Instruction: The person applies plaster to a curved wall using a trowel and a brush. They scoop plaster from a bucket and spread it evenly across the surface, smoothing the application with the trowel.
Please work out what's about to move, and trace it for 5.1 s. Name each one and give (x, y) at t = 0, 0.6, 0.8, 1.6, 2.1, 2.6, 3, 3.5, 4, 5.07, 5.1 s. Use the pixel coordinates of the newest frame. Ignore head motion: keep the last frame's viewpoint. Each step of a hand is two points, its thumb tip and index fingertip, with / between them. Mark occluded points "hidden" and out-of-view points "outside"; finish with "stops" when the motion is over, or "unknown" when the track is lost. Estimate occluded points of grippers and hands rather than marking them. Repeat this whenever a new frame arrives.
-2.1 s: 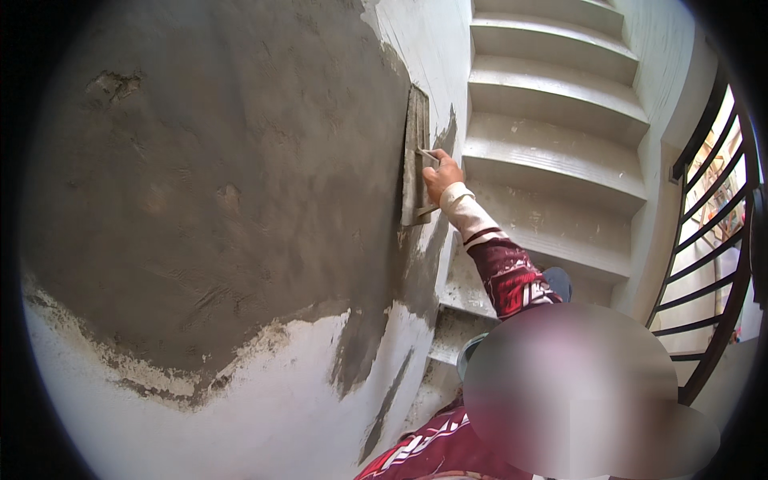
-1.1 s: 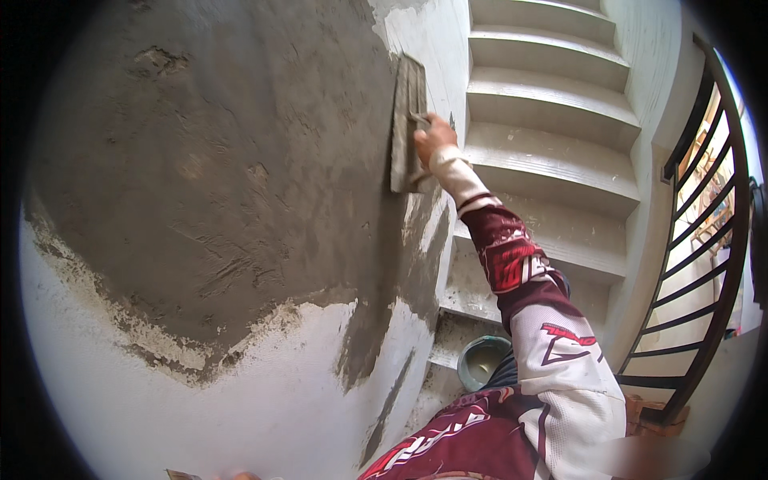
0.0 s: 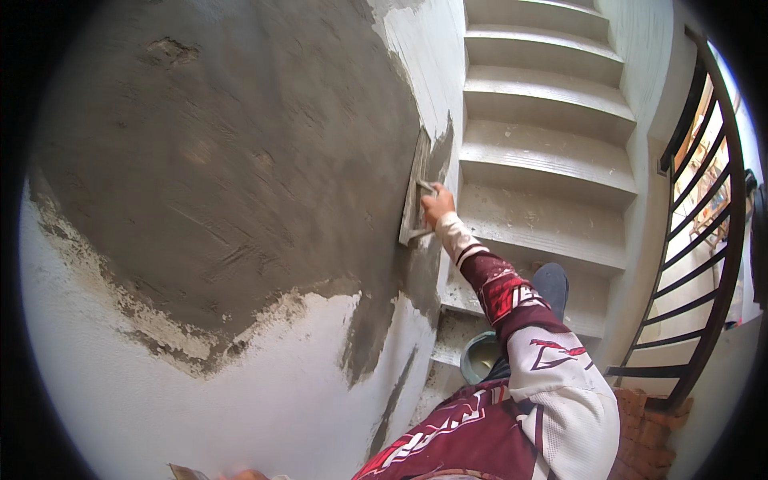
metal plastering trowel: (415, 188) (416, 179) (403, 94) (473, 295) (468, 298) (438, 226) (365, 59) (376, 65) (385, 261) (487, 326) (500, 330)
wooden-handled paintbrush: (190, 473) hidden hidden (291, 114) (384, 50) (349, 116) (199, 448) outside outside (263, 425) (324, 402)
left hand: (219, 452)/(212, 456) (219, 466)/(213, 470) (217, 472)/(212, 475) (276, 233)/(253, 207) (378, 38)/(363, 38) (324, 159)/(302, 148) outside outside outside (296, 463)/(298, 457) (317, 451)/(326, 449)
right hand: (425, 196)/(426, 186) (425, 187)/(428, 175) (415, 95)/(415, 86) (482, 305)/(492, 288) (477, 307)/(485, 292) (443, 238)/(449, 227) (379, 56)/(382, 55) (390, 58)/(395, 59) (393, 275)/(399, 258) (490, 333)/(488, 338) (500, 335)/(498, 341)

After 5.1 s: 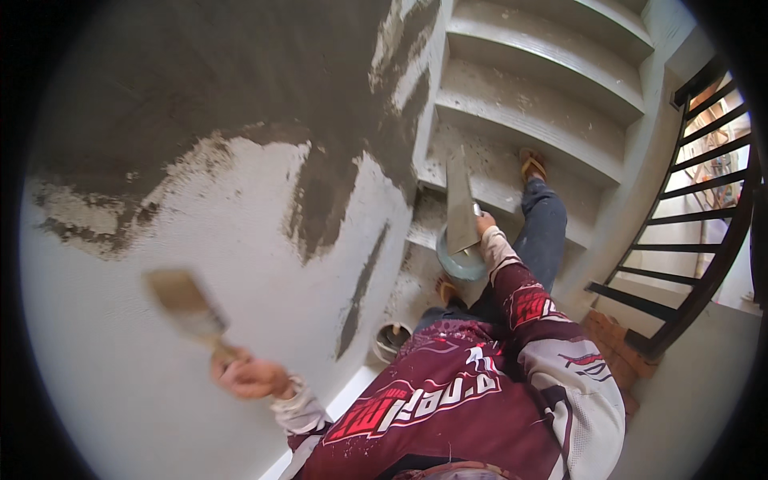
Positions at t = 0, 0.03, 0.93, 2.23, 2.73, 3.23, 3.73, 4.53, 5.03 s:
metal plastering trowel: (461, 204) (476, 211) (464, 268) (463, 263) (403, 207) (417, 95) (410, 90) (384, 180) (391, 198)
wooden-handled paintbrush: (204, 322) (268, 286) (385, 373) (371, 302) (341, 321) (348, 309) (345, 314) (347, 311) (341, 322)
left hand: (241, 364)/(245, 356) (262, 346)/(275, 344) (375, 379)/(374, 391) (360, 321)/(355, 321) (328, 345)/(323, 337) (326, 327)/(322, 320) (325, 334)/(321, 324) (330, 335)/(324, 324) (320, 341)/(315, 330)
right hand: (465, 211)/(462, 218) (476, 215)/(473, 222) (467, 270)/(477, 261) (465, 279)/(475, 271) (412, 215)/(416, 210) (426, 95)/(423, 99) (421, 94)/(420, 93) (389, 192)/(390, 186) (396, 203)/(396, 203)

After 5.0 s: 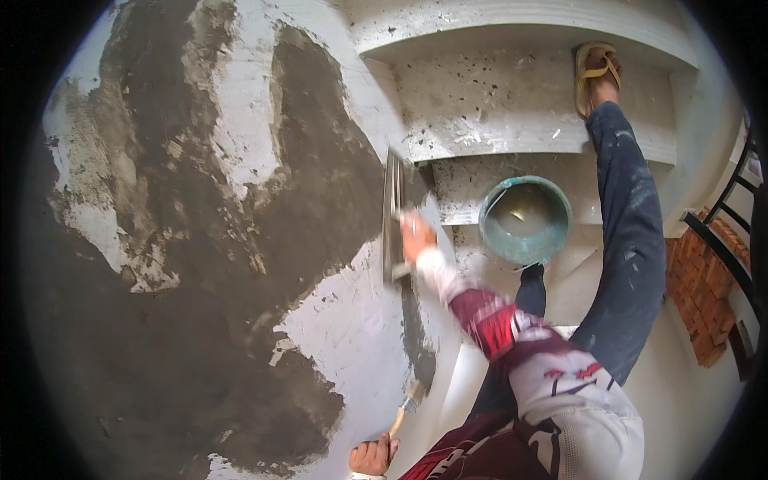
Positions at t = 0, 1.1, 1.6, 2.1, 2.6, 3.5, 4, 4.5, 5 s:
metal plastering trowel: (394, 216) (377, 218) (372, 273) (403, 226) (420, 205) (419, 246) (420, 220) (391, 261) (382, 259)
left hand: (390, 441)/(380, 435) (395, 441)/(384, 438) (395, 439)/(383, 435) (390, 436)/(380, 431) (386, 442)/(377, 434) (397, 451)/(388, 442) (391, 446)/(383, 440) (394, 438)/(384, 434) (398, 426)/(387, 423)
right hand: (404, 223)/(405, 217) (394, 239)/(392, 230) (387, 284)/(383, 267) (411, 234)/(410, 238) (427, 203)/(426, 201) (423, 250)/(427, 243) (425, 224)/(424, 217) (403, 273)/(401, 255) (395, 271)/(390, 252)

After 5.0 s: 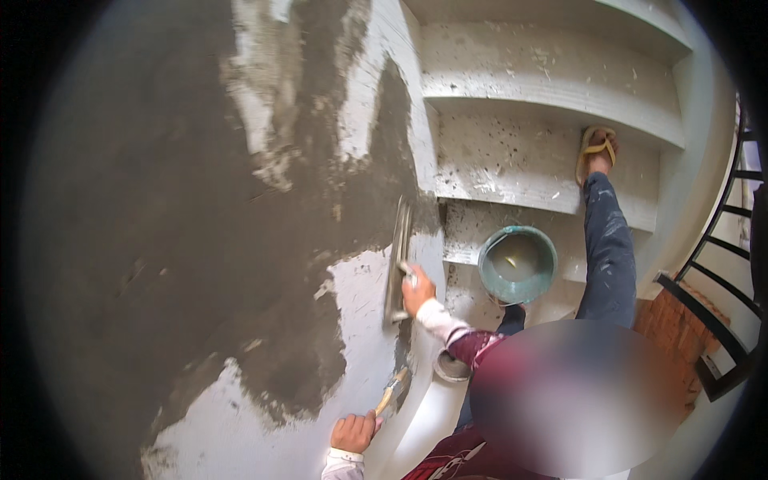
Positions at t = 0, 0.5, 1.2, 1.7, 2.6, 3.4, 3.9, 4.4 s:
metal plastering trowel: (398, 264) (345, 247) (296, 98) (310, 202) hidden (460, 216) (560, 268) (547, 311)
wooden-handled paintbrush: (390, 391) (384, 397) (403, 408) (398, 401) (428, 370) (433, 344) (496, 295) (509, 254)
left hand: (379, 420)/(370, 414) (378, 415)/(369, 414) (390, 424)/(388, 425) (387, 418)/(383, 420) (399, 388)/(408, 386) (431, 360)/(438, 366) (495, 303)/(488, 305) (511, 259)/(505, 258)
right hand: (407, 277)/(406, 260) (364, 274)/(359, 249) (325, 111)/(316, 80) (333, 222)/(324, 184) unknown

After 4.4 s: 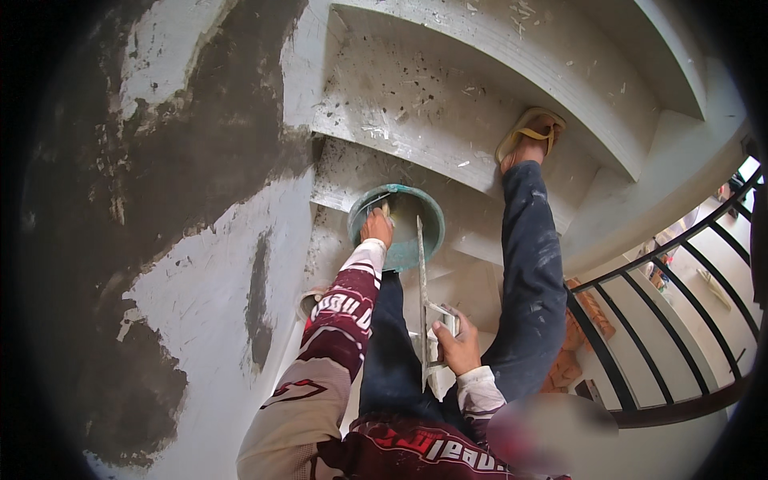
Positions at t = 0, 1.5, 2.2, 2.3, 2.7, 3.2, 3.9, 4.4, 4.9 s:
metal plastering trowel: (424, 304) (372, 145) hidden hidden hidden hidden hidden hidden hidden
wooden-handled paintbrush: (386, 214) hidden hidden hidden outside outside outside (213, 473) outside
right hand: (437, 325)/(443, 311) (389, 167)/(406, 156) unknown

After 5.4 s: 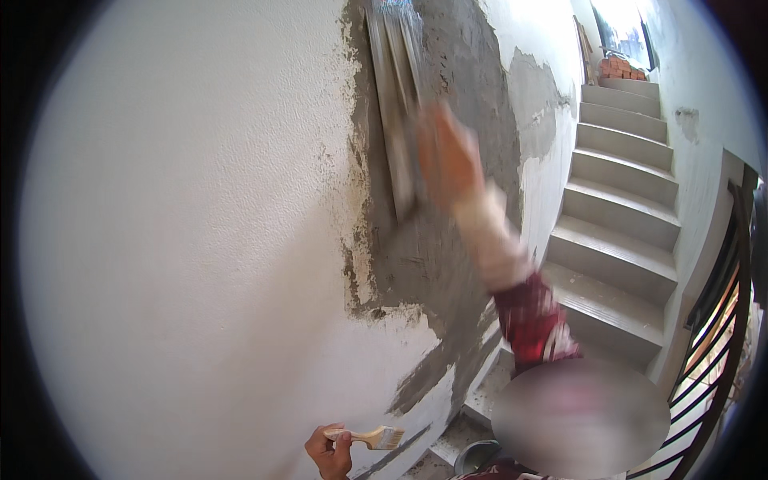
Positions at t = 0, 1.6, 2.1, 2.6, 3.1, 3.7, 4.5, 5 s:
metal plastering trowel: (398, 114) (410, 31) (395, 48) outside (415, 13) (448, 5) (462, 15) (450, 22)
wooden-handled paintbrush: (373, 438) (381, 449) (375, 453) (376, 457) (375, 459) (386, 455) (388, 452) (395, 453)
left hand: (343, 432)/(341, 431) (354, 439)/(351, 440) (347, 442)/(346, 445) (349, 446)/(347, 448) (345, 450)/(345, 455) (356, 449)/(354, 452) (356, 446)/(355, 448) (362, 448)/(361, 450)
right hand: (421, 134)/(422, 115) (430, 34)/(429, 13) (404, 35)/(411, 29) (431, 6)/outside (418, 11)/outside outside (468, 5)/(469, 9) (457, 14)/(458, 11)

